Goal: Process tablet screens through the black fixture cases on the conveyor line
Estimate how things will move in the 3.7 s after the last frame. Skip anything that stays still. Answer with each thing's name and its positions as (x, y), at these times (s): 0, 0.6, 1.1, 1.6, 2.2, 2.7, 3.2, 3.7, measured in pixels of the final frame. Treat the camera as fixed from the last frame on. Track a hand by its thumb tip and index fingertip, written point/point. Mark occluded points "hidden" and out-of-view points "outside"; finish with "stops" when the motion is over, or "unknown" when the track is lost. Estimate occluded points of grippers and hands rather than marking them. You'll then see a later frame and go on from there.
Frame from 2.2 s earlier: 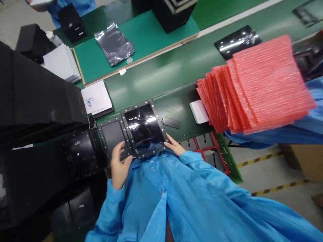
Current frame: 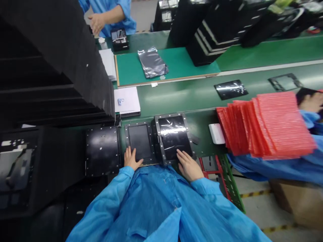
black fixture case lid: (139, 143) (147, 146) (179, 136) (177, 139) (177, 139) (177, 139) hidden hidden
black fixture case lid with oval label: (102, 150) (102, 150) (102, 150) (102, 150) (103, 151) (126, 155) (176, 139) (176, 139)
black fixture case base: (103, 152) (103, 152) (103, 152) (103, 152) (105, 152) (128, 157) (177, 141) (177, 141)
left hand: (141, 160)/(134, 149) (150, 154)/(145, 149) (199, 159)/(189, 142) (173, 169)/(157, 150) (116, 155)/(114, 152) (113, 159)/(107, 156) (161, 139)/(156, 133) (195, 149)/(184, 135)
right hand: (181, 163)/(174, 154) (177, 159)/(169, 150) (194, 135)/(187, 138) (187, 119)/(184, 113) (160, 130)/(157, 125) (130, 154)/(132, 151) (207, 134)/(205, 128) (193, 139)/(192, 133)

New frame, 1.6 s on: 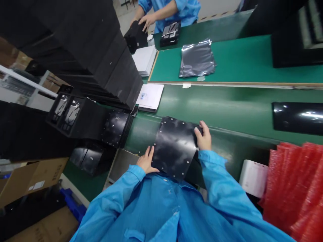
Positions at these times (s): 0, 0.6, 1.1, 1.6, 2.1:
black fixture case lid with oval label: (115, 128) (115, 127) (128, 137) (173, 145) (173, 145)
black fixture case base: (116, 130) (117, 128) (129, 140) (172, 148) (172, 148)
flat dark pry tool: (204, 160) (204, 160) (204, 160) (204, 160) (199, 154)
left hand: (157, 169)/(152, 146) (120, 133)/(121, 131) (118, 135)/(117, 132) (154, 136)/(154, 130) (187, 165)/(183, 145)
right hand: (195, 130)/(198, 124) (161, 129)/(161, 124) (128, 136)/(133, 136) (203, 154)/(212, 149) (197, 156)/(201, 150)

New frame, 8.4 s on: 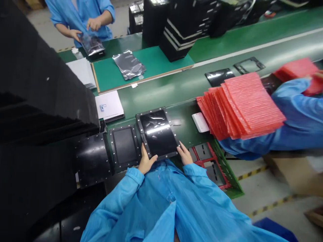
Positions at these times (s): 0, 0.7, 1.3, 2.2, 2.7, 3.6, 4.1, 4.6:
black fixture case lid with oval label: (125, 147) (125, 147) (125, 147) (125, 147) (132, 143) (160, 135) stops
black fixture case base: (94, 161) (94, 161) (94, 161) (94, 161) (94, 161) (94, 161) (99, 161) (102, 161)
left hand: (156, 157)/(144, 143) (140, 116)/(138, 115) (166, 164)/(166, 160) (125, 152)/(118, 147) (136, 153)/(134, 147) (175, 157)/(168, 144) (85, 163)/(76, 164) (89, 163)/(83, 162)
right hand: (177, 147)/(175, 140) (162, 112)/(159, 110) (156, 117)/(151, 116) (170, 163)/(161, 154) (160, 156)/(154, 150) (176, 138)/(172, 132) (130, 151)/(129, 143) unknown

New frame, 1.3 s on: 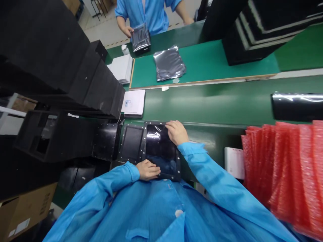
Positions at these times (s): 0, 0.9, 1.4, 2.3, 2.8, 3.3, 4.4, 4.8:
black fixture case lid with oval label: (132, 143) (132, 143) (132, 143) (163, 148) (159, 147) (159, 147) hidden hidden
black fixture case lid: (106, 141) (106, 141) (106, 141) (106, 141) (110, 140) (111, 142) (159, 150) (159, 149)
black fixture case base: (108, 143) (108, 143) (108, 143) (108, 143) (111, 143) (113, 144) (159, 152) (159, 152)
flat dark pry tool: (192, 145) (192, 145) (192, 145) (192, 145) (192, 145) (192, 145) (192, 145) (185, 150)
left hand: (156, 177)/(159, 173) (131, 146)/(128, 139) (131, 152)/(133, 146) (167, 176)/(166, 160) (101, 140)/(97, 137) (104, 141)/(101, 138) (148, 141)/(143, 135) (147, 141)/(142, 135)
right hand: (167, 129)/(162, 125) (160, 179)/(157, 166) (148, 167)/(148, 158) (177, 160)/(179, 151) (127, 148)/(132, 141) unknown

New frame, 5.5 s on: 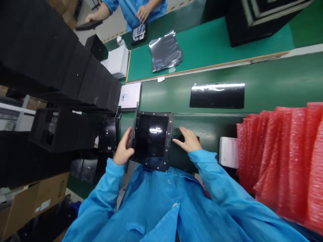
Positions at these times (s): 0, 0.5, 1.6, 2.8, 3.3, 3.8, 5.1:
glossy black tablet screen: (217, 95) (217, 95) (217, 95) hidden (190, 143) (175, 137) (157, 138)
tablet screen with metal backing: (151, 139) (153, 139) (136, 138) (45, 131) (49, 132) (46, 130) (51, 128)
left hand: (136, 148)/(135, 127) (139, 134)/(139, 128) (120, 132)/(122, 128) (48, 140)/(52, 138) (59, 133)/(62, 128) (58, 129)/(58, 120) (140, 157)/(136, 145)
right hand: (172, 138)/(175, 128) (165, 138)/(173, 126) (145, 135)/(154, 139) unknown

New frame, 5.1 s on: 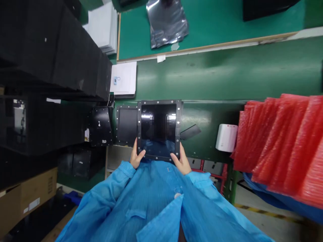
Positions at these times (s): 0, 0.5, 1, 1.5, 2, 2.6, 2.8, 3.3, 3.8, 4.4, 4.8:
black fixture case lid: (127, 125) (127, 125) (127, 125) (127, 125) (127, 125) (128, 133) (135, 136) (160, 133) stops
black fixture case with white stickers: (100, 126) (100, 126) (100, 126) (100, 126) (100, 126) (100, 126) (100, 126) (100, 126) (100, 126) (106, 131) (122, 130)
left hand: (144, 152)/(137, 139) (144, 105)/(143, 102) (154, 163)/(157, 160) (154, 163)/(158, 158) (128, 131)/(123, 124) (121, 137)/(120, 132) (137, 155)/(136, 146) (167, 166)/(166, 149) (124, 142)/(124, 132) (102, 138)/(99, 134) (117, 132)/(116, 126)
right hand: (171, 155)/(176, 141) (173, 101)/(172, 99) (171, 104)/(172, 97) (157, 112)/(152, 110) (139, 149)/(142, 156) (141, 159)/(151, 163) (144, 159)/(139, 152) (177, 138)/(170, 135) (174, 142)/(172, 139) (108, 136)/(112, 136) (117, 139)/(124, 138)

